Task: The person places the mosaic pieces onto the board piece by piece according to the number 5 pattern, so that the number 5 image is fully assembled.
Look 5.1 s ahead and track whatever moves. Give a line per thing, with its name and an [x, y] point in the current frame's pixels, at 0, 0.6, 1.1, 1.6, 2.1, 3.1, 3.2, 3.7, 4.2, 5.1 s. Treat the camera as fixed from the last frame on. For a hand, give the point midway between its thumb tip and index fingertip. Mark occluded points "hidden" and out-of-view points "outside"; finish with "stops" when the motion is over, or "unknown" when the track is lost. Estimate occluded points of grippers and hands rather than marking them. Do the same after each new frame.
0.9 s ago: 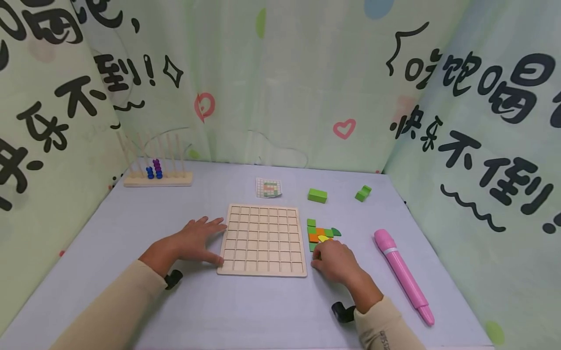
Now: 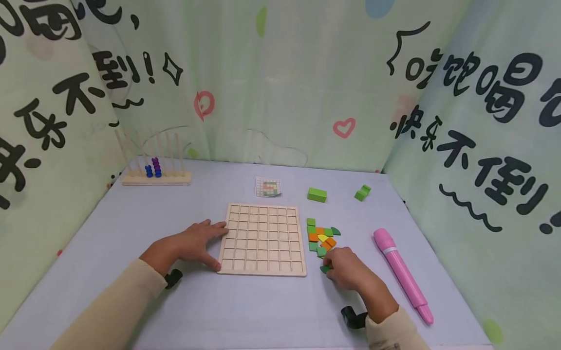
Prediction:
dark green quarter-circle tile: [325, 268] [317, 261] [292, 232] [265, 217] [253, 217] stops
right hand: [331, 270] [324, 260] [299, 230] [272, 215] [262, 212] [260, 215] [260, 215] [282, 215] [314, 230] [319, 236]

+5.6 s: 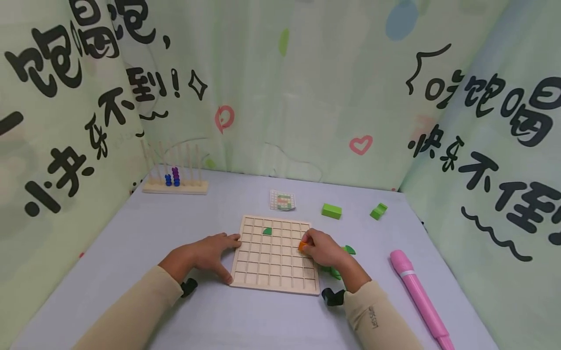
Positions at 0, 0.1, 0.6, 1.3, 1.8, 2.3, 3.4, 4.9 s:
orange square tile: [303, 247] [295, 246] [271, 235] [265, 239] stops
orange square tile: [334, 248] [334, 248] [334, 248] [334, 248] [334, 248] hidden [335, 248] [289, 245]
right hand: [310, 244] [303, 243] [279, 233] [275, 234] [278, 234] [310, 237] [339, 245] [297, 242]

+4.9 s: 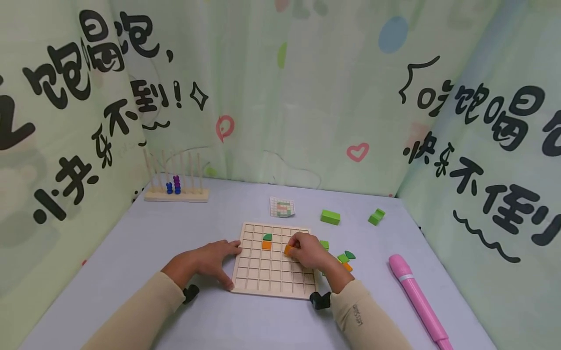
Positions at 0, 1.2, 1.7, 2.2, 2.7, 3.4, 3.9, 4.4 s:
orange square tile: [288, 250] [265, 254] stops
orange square tile: [348, 267] [348, 267] [348, 267] hidden hidden [346, 266] [343, 261] [313, 252]
right hand: [297, 248] [273, 250] [280, 251] [316, 255] [343, 258] [352, 265] [350, 260] [320, 250]

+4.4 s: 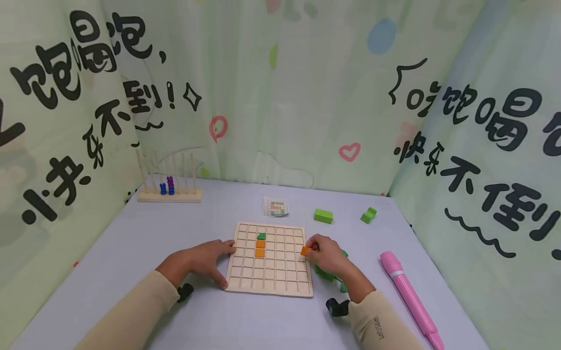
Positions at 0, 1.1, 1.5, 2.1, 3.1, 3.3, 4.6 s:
orange square tile: [306, 251] [271, 253] stops
orange square tile: [334, 268] [334, 268] [334, 268] hidden [334, 265] [333, 266] [311, 254]
right hand: [313, 249] [279, 249] [279, 250] [286, 249] [338, 262] [340, 265] [319, 251]

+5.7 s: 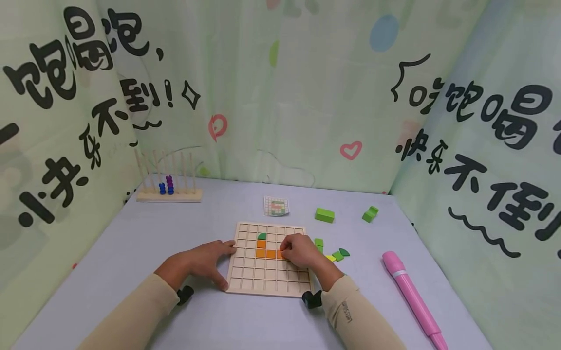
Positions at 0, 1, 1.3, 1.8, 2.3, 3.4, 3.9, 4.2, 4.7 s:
light green square tile: [319, 242] [319, 242] [319, 242] [319, 242] [318, 242] [273, 237] stops
right hand: [289, 250] [314, 237] [326, 236] [326, 241] [325, 240] [282, 232] [279, 233] [280, 232] [301, 234]

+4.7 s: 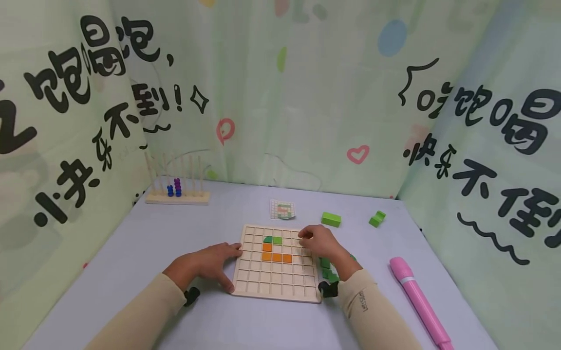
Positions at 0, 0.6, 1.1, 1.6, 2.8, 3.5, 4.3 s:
light green square tile: hidden [323, 255] [324, 256] [317, 250] [286, 241] stops
right hand: [307, 237] [329, 251] [332, 253] [325, 246] [294, 236] [303, 238] [347, 258]

